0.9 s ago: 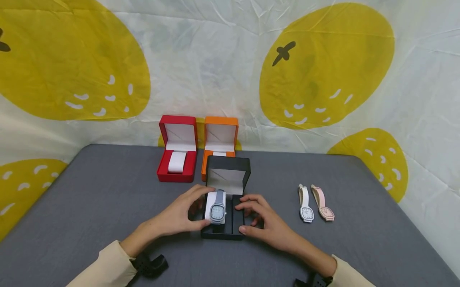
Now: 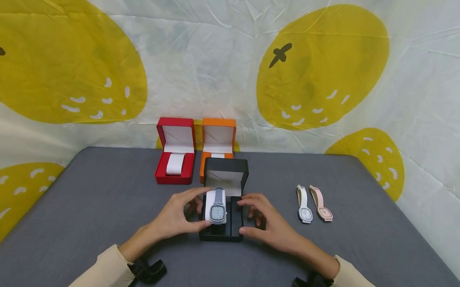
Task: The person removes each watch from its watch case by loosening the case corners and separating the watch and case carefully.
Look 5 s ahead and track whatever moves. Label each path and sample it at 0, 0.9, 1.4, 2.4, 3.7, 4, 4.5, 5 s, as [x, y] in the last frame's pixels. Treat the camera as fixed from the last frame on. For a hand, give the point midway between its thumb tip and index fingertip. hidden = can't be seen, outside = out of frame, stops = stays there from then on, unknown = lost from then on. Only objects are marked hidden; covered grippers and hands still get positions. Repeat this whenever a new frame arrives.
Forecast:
blue-gray wristwatch: [218, 210] [238, 221] [239, 223] [241, 222] [244, 225] stops
white watch cushion: [213, 206] [231, 216] stops
left hand: [214, 206] [233, 217] stops

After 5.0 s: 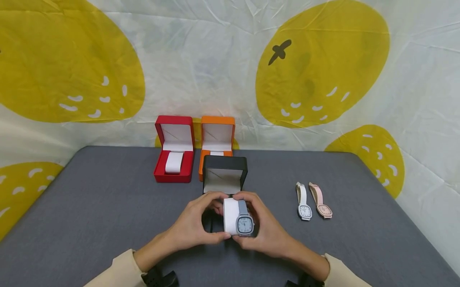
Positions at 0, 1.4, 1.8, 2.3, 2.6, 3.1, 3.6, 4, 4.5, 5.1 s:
blue-gray wristwatch: [244, 222] [242, 225] [242, 224] [241, 221] [244, 216] [247, 215] [256, 210] [263, 208] [278, 197] [273, 198]
white watch cushion: [231, 217] [229, 218] [229, 217] [229, 215] [230, 211] [228, 207] [225, 205] stops
left hand: [233, 216] [231, 217] [231, 217] [231, 216] [230, 213] [226, 207] [223, 205] stops
right hand: [239, 218] [241, 221] [241, 222] [240, 217] [242, 213] [243, 211] [253, 207] [261, 205] [277, 197] [276, 197]

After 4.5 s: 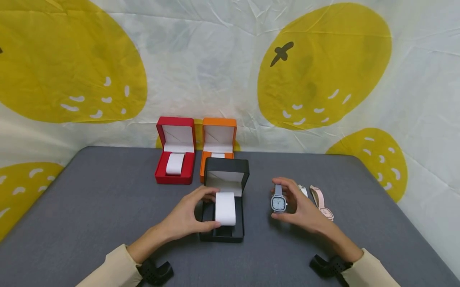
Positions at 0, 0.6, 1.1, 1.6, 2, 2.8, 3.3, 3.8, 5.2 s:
right hand: [278, 201] [277, 200] [275, 202] [274, 203] [275, 200] [251, 222] [243, 231] stops

